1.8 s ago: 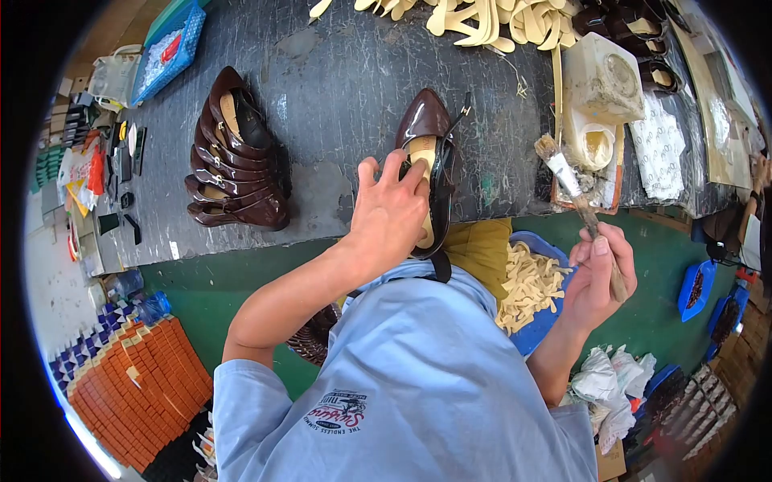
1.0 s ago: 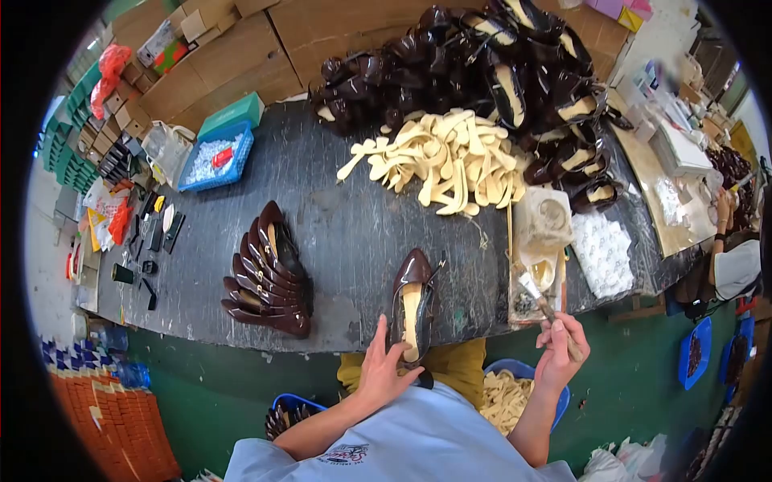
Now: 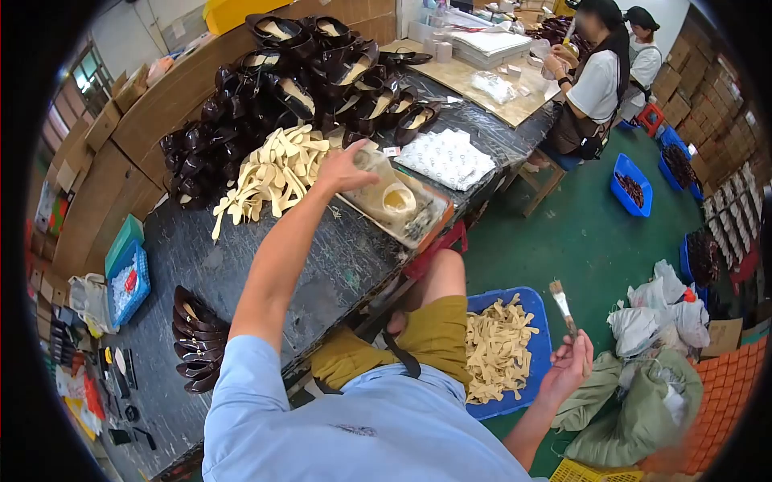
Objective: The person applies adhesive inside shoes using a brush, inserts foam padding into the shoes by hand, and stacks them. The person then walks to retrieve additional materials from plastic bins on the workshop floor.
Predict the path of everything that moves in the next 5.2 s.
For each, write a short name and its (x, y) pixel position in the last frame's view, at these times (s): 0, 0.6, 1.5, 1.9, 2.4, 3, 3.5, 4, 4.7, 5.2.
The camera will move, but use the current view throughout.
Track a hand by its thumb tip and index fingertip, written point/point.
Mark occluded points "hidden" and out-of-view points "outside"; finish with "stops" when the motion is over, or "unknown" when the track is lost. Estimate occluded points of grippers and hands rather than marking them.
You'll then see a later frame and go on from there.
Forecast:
glue brush: (566, 313) (552, 275) (605, 221) (669, 241) (682, 237) (717, 225) (725, 228) (716, 177) (698, 137) (677, 99)
orange shoebox with glue dispenser: (391, 199) (343, 186) (439, 117) hidden hidden hidden hidden hidden hidden hidden
left hand: (375, 181)/(362, 141) (318, 193)/(321, 195) (520, 171)/(508, 181) (595, 187)/(591, 187) (617, 165)/(613, 167) (639, 179)/(637, 181) (677, 185)/(672, 186) (680, 166)/(677, 168) (675, 118)/(673, 121) (661, 118)/(661, 121)
right hand: (582, 338)/(581, 328) (571, 291)/(568, 285) (612, 232)/(608, 231) (673, 255)/(669, 256) (685, 250)/(681, 245) (717, 229)/(714, 229) (724, 228)/(723, 230) (717, 181)/(716, 181) (699, 139)/(698, 140) (680, 103)/(679, 103)

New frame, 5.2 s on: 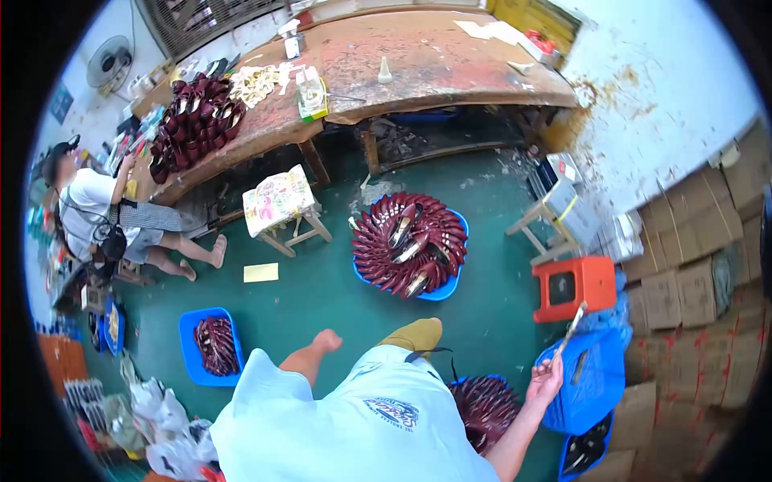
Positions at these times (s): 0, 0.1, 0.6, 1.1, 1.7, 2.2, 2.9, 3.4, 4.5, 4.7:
glue brush: (569, 331) (581, 286) (593, 171) (559, 139) hidden hidden hidden hidden hidden hidden
left hand: (341, 340)/(336, 344) (355, 335)/(349, 342) (515, 165)/(513, 166) (513, 82)/(509, 74) (516, 82)/(505, 75) (514, 82)/(507, 75) (489, 375)/(491, 371) (543, 375)/(542, 372) (179, 452)/(179, 451) (158, 443)/(158, 442)
right hand: (559, 359)/(557, 351) (578, 313)/(575, 307) (599, 184)/(595, 184) (560, 139)/(558, 141) (536, 150)/(538, 154) (534, 142)/(536, 146) (489, 165)/(484, 166) (469, 250)/(470, 248) (175, 454)/(174, 455) (150, 439)/(154, 439)

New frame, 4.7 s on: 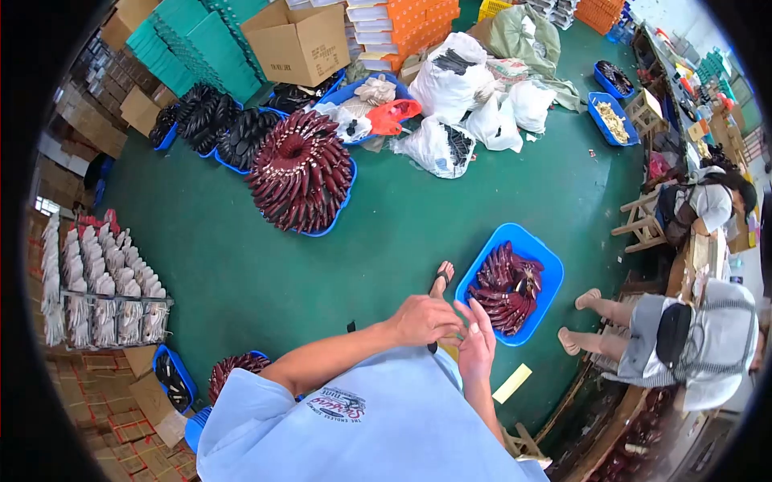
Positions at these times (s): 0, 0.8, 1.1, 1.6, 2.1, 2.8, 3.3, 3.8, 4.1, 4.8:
thin black plastic sticks: hidden hidden hidden hidden hidden hidden (462, 75) (579, 65) (629, 90) (682, 130)
left hand: (455, 329)/(457, 327) (397, 152)/(393, 153) (406, 133)/(401, 130) (398, 120)/(393, 119) (399, 119)/(392, 119) (409, 124)/(403, 123) (426, 123)/(424, 121) (568, 65)/(567, 67) (609, 74)/(609, 75) (695, 48)/(698, 44)
right hand: (472, 323)/(471, 298) (444, 127)/(447, 131) (418, 118)/(418, 119) (414, 129)/(416, 129) (418, 129)/(419, 129) (424, 124)/(424, 126) (459, 77)/(455, 81) (574, 63)/(569, 62) (626, 89)/(622, 89) (679, 129)/(678, 130)

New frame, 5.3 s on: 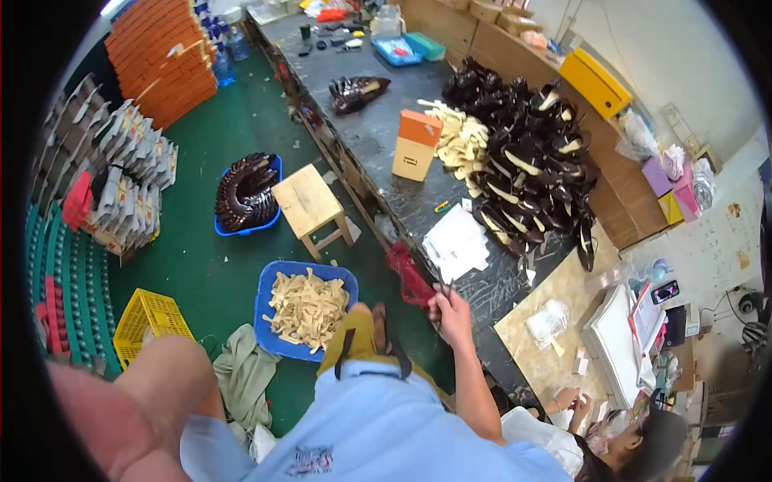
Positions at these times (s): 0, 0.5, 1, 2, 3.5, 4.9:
orange shoebox with glue dispenser: (416, 145) (416, 145) (418, 145) (392, 119) (380, 96) (380, 96)
thin black plastic sticks: (443, 292) (435, 202) (430, 200) (419, 195) stops
right hand: (439, 293)/(435, 287) (432, 194)/(436, 194) (418, 164)/(436, 154) (366, 122)/(377, 121) (357, 69)/(364, 62) (379, 83)/(386, 79)

